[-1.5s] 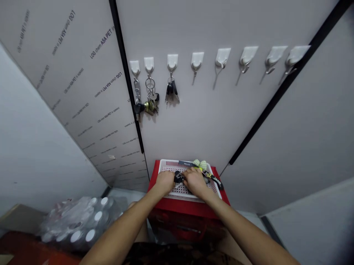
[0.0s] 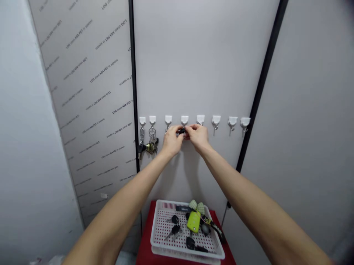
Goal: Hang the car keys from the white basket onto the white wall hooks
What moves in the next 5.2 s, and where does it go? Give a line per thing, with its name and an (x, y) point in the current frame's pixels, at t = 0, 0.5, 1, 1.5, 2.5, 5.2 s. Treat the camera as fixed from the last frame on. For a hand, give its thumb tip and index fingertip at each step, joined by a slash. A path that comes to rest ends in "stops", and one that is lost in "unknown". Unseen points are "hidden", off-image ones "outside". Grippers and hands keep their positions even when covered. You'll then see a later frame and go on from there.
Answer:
black keys on linked rings: (174, 226) (174, 226) (178, 222) (177, 226) (193, 167) hidden
large black-headed key set: (194, 245) (194, 245) (194, 245) (194, 245) (194, 245) (201, 247)
left hand: (181, 136)/(184, 129) (183, 150)/(185, 139) (174, 226)/(177, 218) (173, 229)/(177, 218) (195, 170)/(197, 170) unknown
right hand: (186, 128)/(185, 130) (189, 136)/(188, 138) (185, 226)/(183, 225) (182, 221)/(182, 225) (197, 160)/(195, 159) (205, 250)/(206, 251)

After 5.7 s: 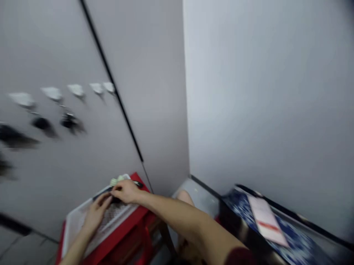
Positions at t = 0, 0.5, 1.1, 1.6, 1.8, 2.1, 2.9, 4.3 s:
large black-headed key set: (115, 197) (73, 117) (89, 112) stops
lanyard keychain with neon yellow fob: (121, 181) (121, 181) (121, 181) (114, 191) (114, 192) (109, 189) (102, 185) (94, 197)
right hand: (109, 192)/(110, 192) (69, 106)/(71, 111) (91, 108)/(91, 109) (119, 186)/(120, 185) (117, 186)/(120, 187) (111, 176)/(111, 179) (103, 166)/(105, 167) (73, 167)/(72, 168)

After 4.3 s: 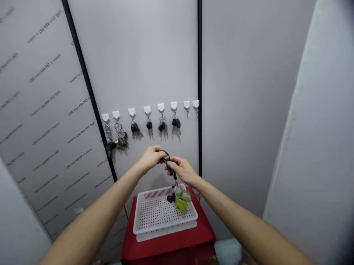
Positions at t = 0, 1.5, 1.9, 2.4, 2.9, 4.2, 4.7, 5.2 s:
large black-headed key set: (176, 124) (176, 124) (176, 124) (176, 124) (176, 124) (176, 124) (181, 113) (165, 162)
lanyard keychain with neon yellow fob: (180, 199) (191, 154) (191, 154) (191, 154) (191, 154) (191, 154) (193, 144) (179, 193)
pair of black keys on ring: (170, 199) (174, 197) (176, 196) (189, 163) (198, 118) (197, 119) stops
left hand: (165, 155)/(163, 157) (172, 196)/(173, 193) (173, 194)/(177, 196) (190, 156)/(190, 160) (190, 135)/(192, 133) (178, 128)/(167, 115) (182, 113)/(181, 115) (165, 160)/(166, 163)
right hand: (168, 165)/(165, 165) (191, 137)/(192, 128) (176, 191)/(171, 190) (192, 157)/(192, 159) (201, 111)/(200, 112) (196, 119)/(197, 111) (191, 112)/(191, 120) (173, 160)/(177, 165)

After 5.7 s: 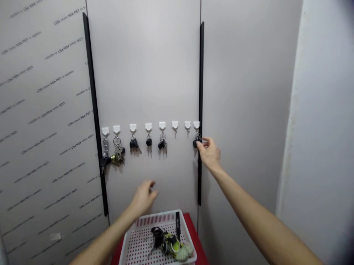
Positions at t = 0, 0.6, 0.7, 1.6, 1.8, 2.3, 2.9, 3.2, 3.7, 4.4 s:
keys on silver carabiner clip: (106, 156) (106, 156) (106, 156) (106, 156) (106, 156) (106, 149) (101, 135) (101, 136) (107, 115) (112, 130)
key bunch with brass charm and rings: (118, 155) (118, 155) (118, 155) (118, 155) (118, 155) (118, 155) (118, 155) (118, 155) (118, 155) (112, 164)
bunch of several black keys: (134, 144) (134, 144) (134, 144) (134, 144) (134, 144) (134, 144) (131, 140) (129, 126) (129, 153) (145, 182)
small black-headed key set: (149, 142) (150, 142) (150, 141) (141, 218) (136, 248) hidden hidden hidden hidden hidden
black keys on linked rings: (162, 144) (162, 144) (162, 144) (159, 143) (163, 137) (149, 231) hidden hidden hidden hidden
pair of black keys on ring: (197, 143) (183, 137) (171, 169) (156, 226) (156, 226) hidden hidden hidden hidden hidden
left hand: (155, 192)/(154, 186) (153, 144)/(149, 142) (152, 144)/(152, 145) (139, 219)/(144, 220) (131, 188)/(135, 182) (116, 161)/(108, 153) (101, 138)/(105, 140) (101, 140)/(105, 141) (105, 123)/(107, 126) (109, 140)/(111, 139)
right hand: (195, 145)/(196, 144) (184, 139)/(183, 139) (174, 164)/(172, 165) (163, 136)/(163, 140) (162, 125)/(163, 129) (148, 211)/(147, 217) (132, 141)/(134, 144) (129, 125)/(130, 127) (129, 148)/(130, 151) (148, 180)/(148, 183)

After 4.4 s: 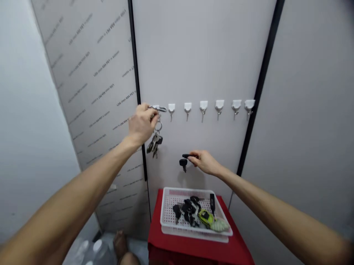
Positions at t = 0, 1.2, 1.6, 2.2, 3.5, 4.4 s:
lanyard keychain with neon yellow fob: (209, 218) (209, 218) (209, 218) (209, 220) (215, 211) (192, 205)
left hand: (158, 117)/(158, 117) (182, 139)/(189, 154) (186, 135)/(192, 154) (204, 209)/(204, 210) (206, 214)/(206, 202) (190, 194)/(194, 196)
right hand: (190, 159)/(188, 162) (210, 138)/(207, 156) (214, 135)/(211, 155) (211, 204)/(219, 212) (214, 199)/(217, 197) (211, 199)/(209, 191)

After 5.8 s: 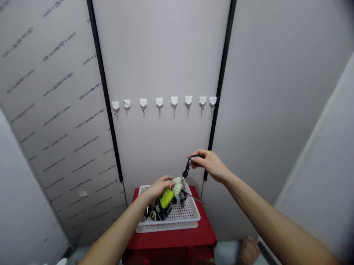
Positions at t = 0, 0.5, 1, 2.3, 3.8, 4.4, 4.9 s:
bunch of several black keys: hidden hidden hidden hidden (172, 183) (196, 137) (202, 116)
lanyard keychain with neon yellow fob: (171, 194) (196, 186) (204, 162) (205, 155) (209, 156) stops
left hand: (174, 184)/(177, 183) (202, 151)/(202, 152) (211, 130)/(214, 134) (203, 139)/(204, 135) (177, 186)/(177, 181) (192, 152)/(194, 139) (201, 128)/(201, 117)
right hand: (192, 160)/(191, 160) (199, 138)/(201, 140) (215, 113)/(217, 117) (214, 121)/(216, 119) (179, 179)/(179, 183) (201, 130)/(200, 131) (206, 111)/(203, 110)

